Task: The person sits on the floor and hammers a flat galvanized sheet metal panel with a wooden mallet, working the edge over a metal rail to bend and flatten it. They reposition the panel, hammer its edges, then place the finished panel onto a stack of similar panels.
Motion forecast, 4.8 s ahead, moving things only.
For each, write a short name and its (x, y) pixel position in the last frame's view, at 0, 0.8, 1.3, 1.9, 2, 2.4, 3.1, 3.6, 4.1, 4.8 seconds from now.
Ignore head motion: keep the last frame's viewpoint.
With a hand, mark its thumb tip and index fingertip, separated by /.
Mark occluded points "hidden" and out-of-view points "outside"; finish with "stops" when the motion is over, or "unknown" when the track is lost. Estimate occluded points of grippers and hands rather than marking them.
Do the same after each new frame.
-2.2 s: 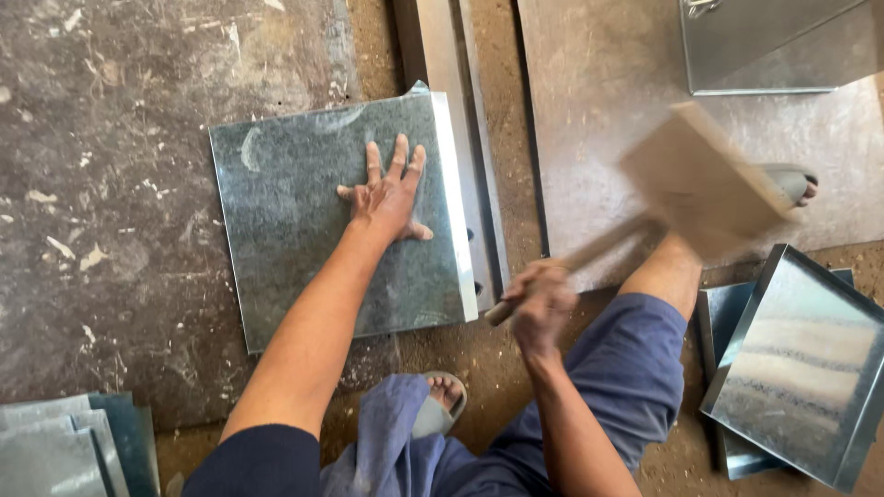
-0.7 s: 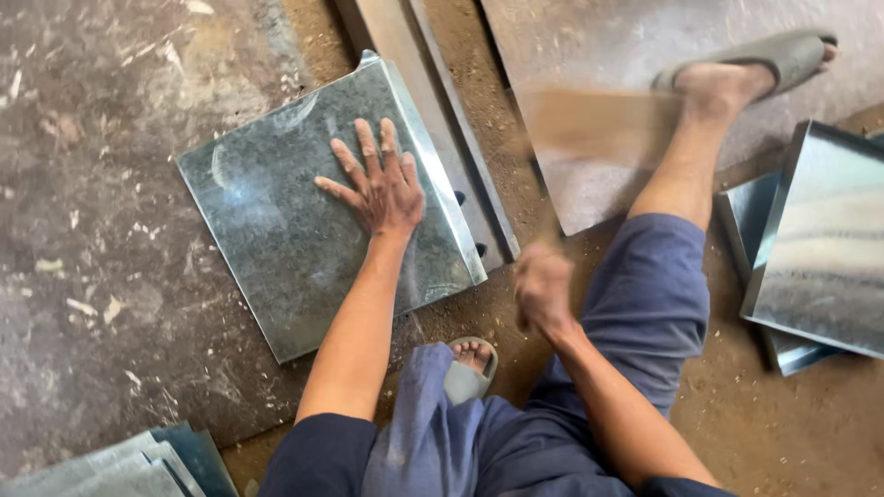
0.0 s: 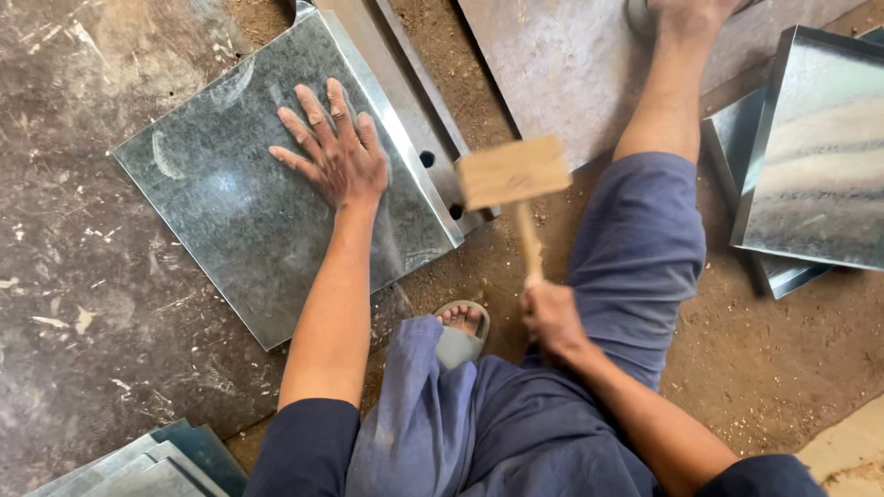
wooden mallet: (517, 186) (554, 164) (604, 83) (609, 8) (414, 54) outside outside outside outside (356, 27)
galvanized sheet metal panel: (287, 177) (286, 188) (281, 195) (283, 197) (287, 198) stops
left hand: (363, 119)/(332, 85) (357, 114)/(329, 89) (353, 108)/(309, 70) (349, 109)/(305, 74) stops
right hand: (540, 275)/(534, 294) (563, 261)/(548, 289) (533, 196)/(523, 220) (516, 128)/(501, 158) (492, 128)/(485, 158) (477, 104)/(472, 126) (451, 101)/(463, 144) (424, 126)/(448, 160) (418, 103)/(435, 136) (434, 151)/(452, 176)

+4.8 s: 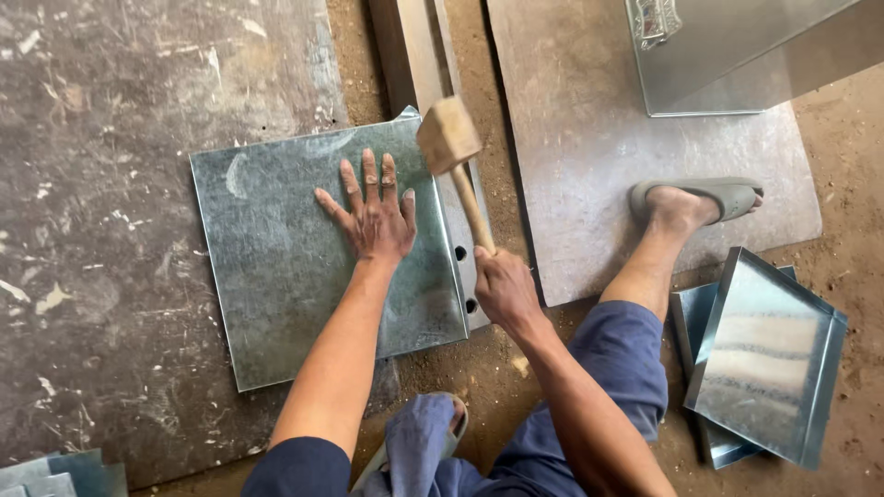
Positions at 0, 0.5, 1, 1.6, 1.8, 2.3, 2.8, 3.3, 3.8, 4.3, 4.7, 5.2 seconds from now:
wooden mallet: (453, 149) (526, 193) (490, 196) (479, 229) (528, 259) (472, 273) (520, 302) (480, 302) (505, 376) (536, 298) (527, 310) (575, 287)
left hand: (408, 194)/(385, 157) (409, 193)/(385, 155) (408, 195)/(384, 157) (405, 194)/(378, 158) (439, 287)/(408, 228) (445, 349)/(415, 274) (443, 344)/(415, 272) (439, 347)/(415, 274) (441, 345)/(414, 276) (447, 325)/(418, 269) (433, 239)/(420, 198) (435, 239)/(421, 199)
right hand: (481, 257)/(484, 280) (492, 286)/(493, 301) (501, 315)/(500, 328) (504, 339)/(507, 353) (521, 369)/(513, 374) (501, 373)/(504, 382) (514, 390)/(511, 401) (511, 412)/(515, 424) (521, 431)/(525, 440) (549, 394)/(537, 419) (543, 391)/(530, 415) (555, 369)/(540, 388)

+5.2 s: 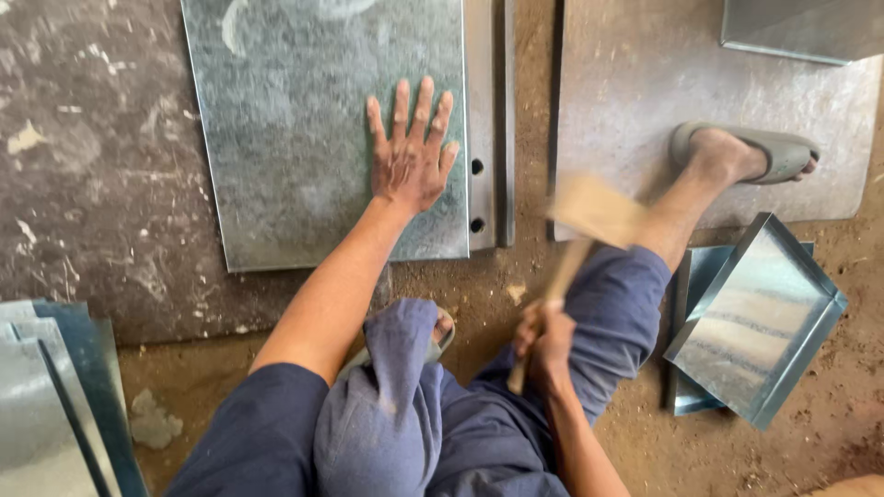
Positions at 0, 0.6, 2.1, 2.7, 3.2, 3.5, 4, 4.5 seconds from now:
wooden mallet: (591, 224) (630, 189) (641, 97) (563, 39) (599, 23) (570, 75) (593, 148) (585, 173)
left hand: (454, 144)/(446, 94) (453, 142)/(444, 90) (448, 123)/(432, 84) (446, 97)/(431, 42) (443, 91)/(430, 39) (432, 88)/(424, 43) (414, 94)/(411, 58) (331, 246)/(349, 250)
right hand: (551, 301)/(532, 318) (557, 257)/(537, 277) (575, 171)/(553, 186) (539, 138)/(529, 154) (541, 115)/(523, 144) (518, 184)/(507, 219) (554, 225)/(536, 246) (439, 188)/(453, 183)

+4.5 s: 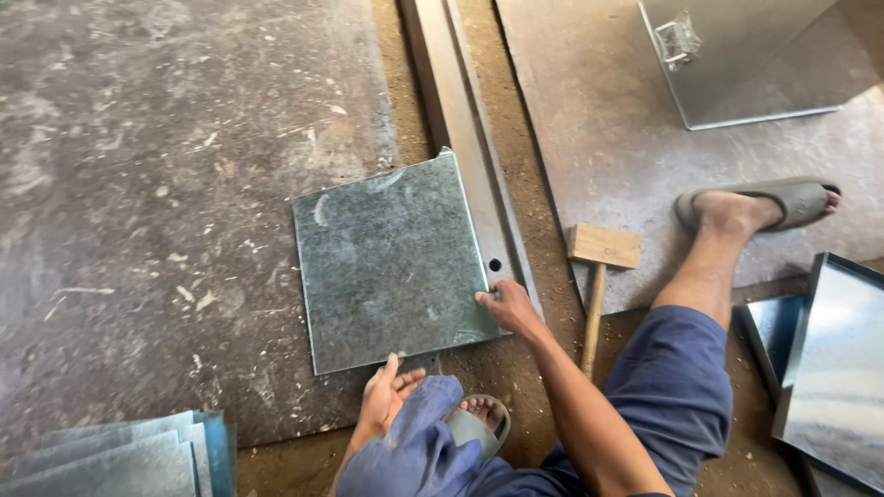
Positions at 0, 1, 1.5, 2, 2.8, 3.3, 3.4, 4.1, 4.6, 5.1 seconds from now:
wooden mallet: (602, 257) (602, 257) (606, 260) (586, 278) (548, 341) (598, 332) (635, 329) (605, 315) (583, 305) (547, 323)
galvanized sheet metal panel: (394, 266) (406, 282) (405, 276) (398, 259) (399, 258) (399, 259) (398, 259) (389, 262) (380, 266) (380, 266)
left hand: (396, 356)/(413, 360) (333, 286)/(320, 276) (509, 378)/(520, 334) (496, 348)/(498, 306) (489, 352)/(500, 290) (488, 353)/(500, 290) (488, 354)/(499, 290) (492, 351)/(496, 284) stops
right hand: (475, 293)/(489, 288) (512, 352)/(526, 350) (585, 329)/(599, 328) (577, 372)/(579, 373) (573, 439)/(585, 448) (586, 434)/(581, 457) (588, 429)/(577, 454) (584, 397)/(577, 424) (588, 383)/(577, 408) (571, 396)/(567, 431)

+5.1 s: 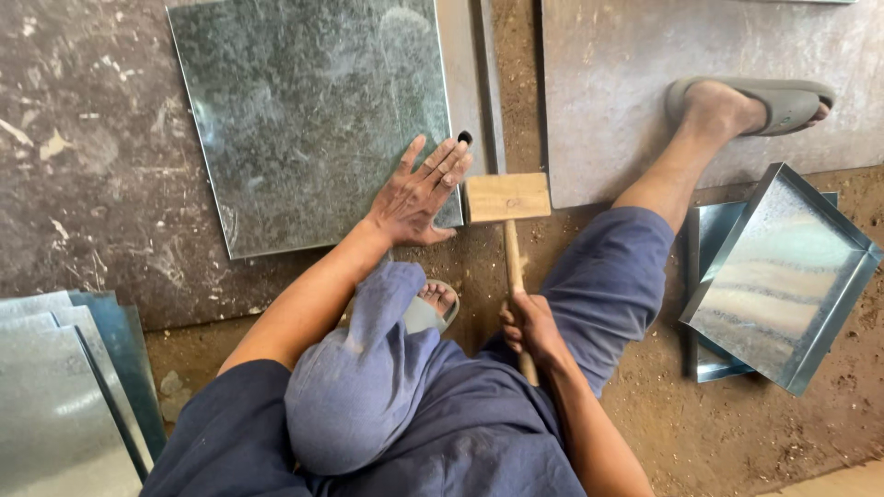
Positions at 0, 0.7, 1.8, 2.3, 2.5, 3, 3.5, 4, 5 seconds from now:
wooden mallet: (508, 208) (532, 207) (567, 195) (568, 194) (572, 196) (561, 199) (573, 207) (660, 205) (569, 93)
galvanized sheet metal panel: (318, 117) (327, 118) hidden (403, 70) (409, 74) (403, 73) (395, 73) (398, 116) (379, 122)
right hand: (522, 283)/(512, 315) (514, 289)/(505, 318) (514, 250)/(509, 270) (519, 248)/(513, 270) (548, 248)/(529, 269) (546, 281)/(529, 303) (531, 291)/(519, 312) (591, 291)/(569, 304) (551, 196)/(536, 219)

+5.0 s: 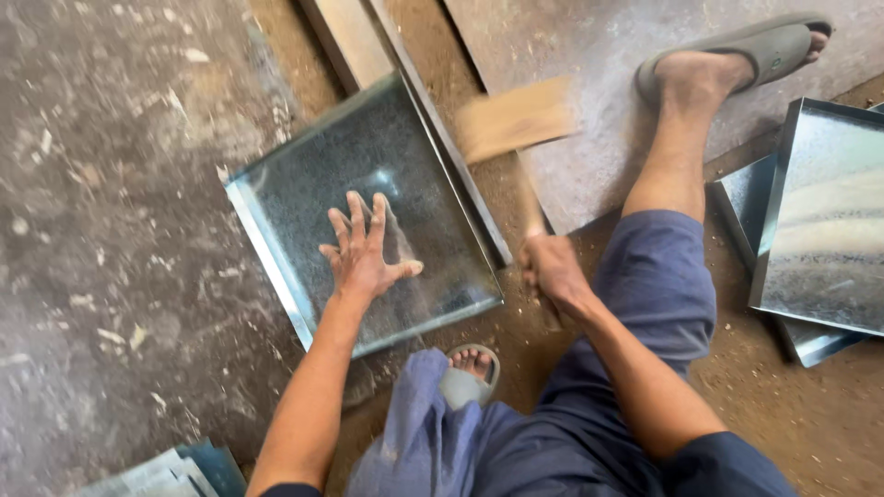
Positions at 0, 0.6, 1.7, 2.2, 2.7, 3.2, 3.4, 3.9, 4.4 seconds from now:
wooden mallet: (518, 133) (452, 90) (531, 198) (554, 222) (578, 230) (597, 241) (560, 248) (539, 169) (473, 109)
galvanized sheet metal panel: (363, 221) (362, 227) (356, 229) (334, 180) (362, 187) (354, 198) (359, 205) (373, 232) (373, 241)
left hand: (418, 272)/(378, 197) (415, 274)/(374, 198) (382, 352)/(367, 328) (439, 227)/(427, 203) (464, 270)/(456, 267) (459, 267)/(450, 268) (464, 281)/(469, 277) (432, 258)/(384, 190) (430, 264)/(383, 196)
right hand: (539, 232)/(534, 258) (499, 174)/(498, 196) (562, 271)/(562, 305) (572, 298)/(566, 327) (594, 322)/(587, 348) (581, 338)/(576, 371) (581, 330)/(578, 362) (564, 257)/(562, 288) (517, 196)/(518, 221)

